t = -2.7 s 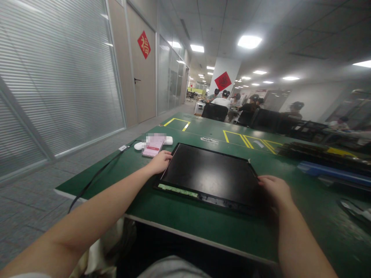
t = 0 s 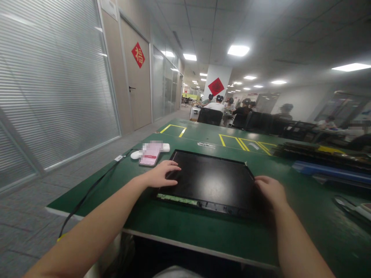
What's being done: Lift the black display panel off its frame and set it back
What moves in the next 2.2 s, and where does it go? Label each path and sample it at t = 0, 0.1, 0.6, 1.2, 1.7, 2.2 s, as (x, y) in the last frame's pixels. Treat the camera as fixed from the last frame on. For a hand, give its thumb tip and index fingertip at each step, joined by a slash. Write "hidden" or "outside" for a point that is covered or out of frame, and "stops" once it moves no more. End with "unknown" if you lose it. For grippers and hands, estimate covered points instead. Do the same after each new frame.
left hand: (176, 183)/(181, 171) (175, 189)/(182, 174) (171, 194)/(185, 179) (174, 176)/(177, 165) (166, 170)/(175, 165) (172, 166)/(173, 157)
right hand: (258, 182)/(254, 180) (254, 182)/(250, 178) (250, 185)/(245, 182) (256, 181)/(252, 179) (256, 185)/(253, 183) (255, 186)/(253, 184)

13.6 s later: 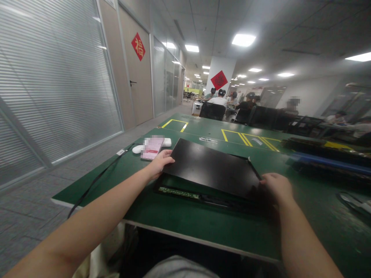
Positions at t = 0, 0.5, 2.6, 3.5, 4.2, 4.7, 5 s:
left hand: (175, 162)/(174, 152) (176, 162)/(174, 153) (176, 162)/(174, 154) (176, 161)/(174, 153) (176, 155)/(173, 154) (174, 161)/(173, 160) (170, 163)/(172, 165)

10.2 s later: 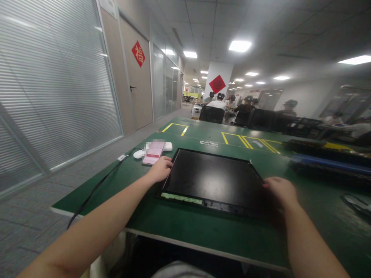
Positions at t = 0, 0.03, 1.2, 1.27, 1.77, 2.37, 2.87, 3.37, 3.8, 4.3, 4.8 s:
left hand: (168, 170)/(174, 169) (168, 170)/(174, 169) (178, 193)/(187, 177) (177, 193)/(187, 177) (175, 193)/(188, 180) (180, 182)/(183, 173) (171, 169)/(176, 167) (170, 169)/(176, 166) (169, 169)/(177, 161) (173, 165)/(176, 155) (181, 169)/(180, 159)
right hand: (267, 180)/(264, 183) (267, 180)/(264, 183) (253, 183)/(248, 174) (253, 183)/(248, 174) (253, 185)/(247, 179) (259, 177)/(255, 176) (260, 186)/(255, 182) (262, 185)/(256, 182) stops

